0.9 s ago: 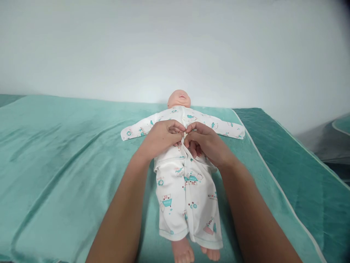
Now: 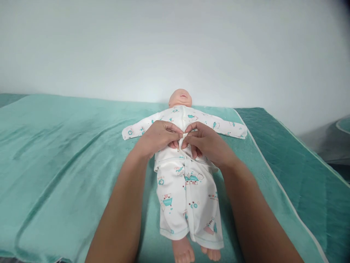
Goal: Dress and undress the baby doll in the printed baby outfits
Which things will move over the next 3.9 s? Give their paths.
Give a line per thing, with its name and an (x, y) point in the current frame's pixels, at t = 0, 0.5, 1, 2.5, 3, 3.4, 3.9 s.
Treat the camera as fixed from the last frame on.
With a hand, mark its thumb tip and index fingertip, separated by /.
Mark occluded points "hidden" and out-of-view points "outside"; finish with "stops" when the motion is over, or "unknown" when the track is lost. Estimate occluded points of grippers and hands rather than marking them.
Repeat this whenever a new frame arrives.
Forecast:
left hand: (180, 139)/(184, 139) (179, 139)/(183, 141) (179, 142)/(183, 141) (177, 122)/(177, 123) (174, 122)/(185, 114) (184, 113)/(190, 109) (183, 111)/(186, 107)
right hand: (187, 141)/(186, 134) (186, 142)/(186, 133) (186, 142)/(186, 133) (198, 124)/(199, 123) (181, 140)/(178, 146) (179, 143)/(177, 151) (193, 123)/(187, 118)

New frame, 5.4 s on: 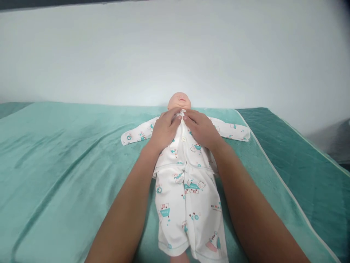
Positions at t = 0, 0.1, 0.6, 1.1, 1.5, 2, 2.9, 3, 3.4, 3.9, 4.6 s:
white printed baby shirt: (183, 134) (182, 136) (184, 139) (184, 139) (184, 139) (184, 139) (185, 136) (186, 136) (189, 156) stops
white printed baby pants: (188, 210) (188, 210) (188, 210) (188, 210) (188, 210) (188, 210) (188, 210) (188, 210) (188, 210) (192, 240) (190, 245)
left hand: (180, 117)/(184, 110) (180, 117)/(185, 111) (177, 142)/(187, 137) (180, 185)/(188, 175) (175, 184)/(184, 182) (142, 160)/(145, 151) (119, 143)/(124, 129) (121, 145)/(126, 132) (149, 218)/(157, 205) outside outside/(181, 254)

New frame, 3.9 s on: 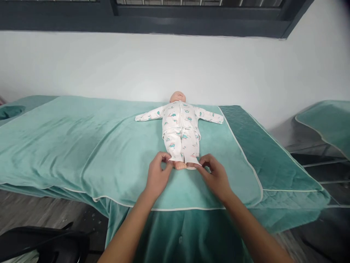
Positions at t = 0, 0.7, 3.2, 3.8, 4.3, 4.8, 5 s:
bundle of cream baby clothes: hidden hidden hidden (168, 148) (259, 119) (230, 136) (232, 129)
left hand: (172, 160)/(172, 161) (181, 169)/(177, 159) unknown
right hand: (195, 165)/(200, 167) (187, 169)/(184, 163) unknown

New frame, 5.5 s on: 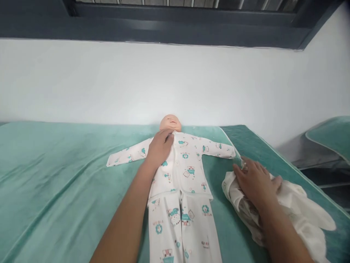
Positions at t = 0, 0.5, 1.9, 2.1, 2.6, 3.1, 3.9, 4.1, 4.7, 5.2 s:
bundle of cream baby clothes: (276, 212) (266, 214) (277, 214) stops
left hand: (172, 135)/(178, 133) (171, 136)/(177, 133) (170, 139)/(180, 136) (170, 140)/(180, 136) (172, 150)/(178, 145) (171, 151)/(178, 146) (177, 151)/(179, 150) (177, 152)/(180, 151) (177, 163)/(179, 167) (178, 167)/(177, 170)
right hand: (237, 165)/(240, 160) (265, 190)/(264, 180) (180, 141)/(175, 132) (180, 141)/(175, 133) (181, 156)/(177, 143) (185, 155)/(177, 152) (183, 155)/(177, 154) (183, 156)/(181, 153) (189, 152)/(185, 164) (183, 155)/(180, 167)

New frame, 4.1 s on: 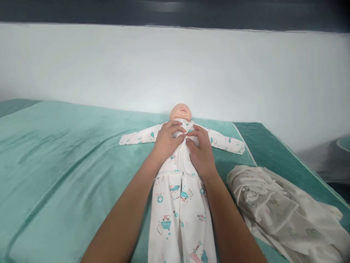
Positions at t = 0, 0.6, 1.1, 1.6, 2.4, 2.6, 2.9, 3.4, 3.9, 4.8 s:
left hand: (183, 136)/(187, 135) (183, 144)/(184, 149) (183, 148)/(182, 151) (179, 152)/(182, 148) (181, 145)/(183, 152) (181, 146)/(183, 150) (180, 148)/(183, 148) (177, 147)/(182, 147) (183, 148)/(188, 149) (184, 149)/(187, 148)
right hand: (189, 140)/(187, 137) (195, 135)/(190, 146) (189, 138)/(185, 149) (189, 138)/(186, 147) (190, 138)/(189, 148) (190, 138)/(189, 148) (190, 138)/(189, 148) (190, 138)/(190, 150) (189, 138)/(189, 149) (186, 148)/(187, 147)

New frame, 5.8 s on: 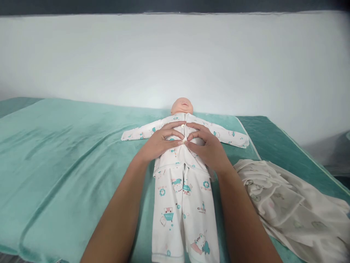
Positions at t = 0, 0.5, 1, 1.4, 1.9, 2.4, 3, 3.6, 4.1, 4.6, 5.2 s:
white printed baby shirt: (185, 140) (185, 140) (186, 141) (187, 142) (190, 143) (198, 143) (203, 142) (205, 141) (209, 138) (212, 138) (216, 142)
left hand: (185, 142)/(187, 142) (186, 138)/(186, 141) (187, 138)/(189, 132) (184, 139)/(181, 141) (176, 133)/(176, 131) (165, 131)/(166, 128) (169, 129)/(169, 119) (159, 130)/(160, 123) (153, 132)/(154, 125) (145, 131)/(145, 126) (140, 131)/(141, 122)
right hand: (186, 143)/(188, 144) (187, 143)/(187, 144) (190, 140)/(191, 142) (191, 140)/(193, 140) (198, 134)/(201, 135) (208, 130)/(211, 133) (214, 130)/(220, 137) (216, 130)/(221, 137) (219, 131)/(222, 136) (224, 132)/(228, 137) unknown

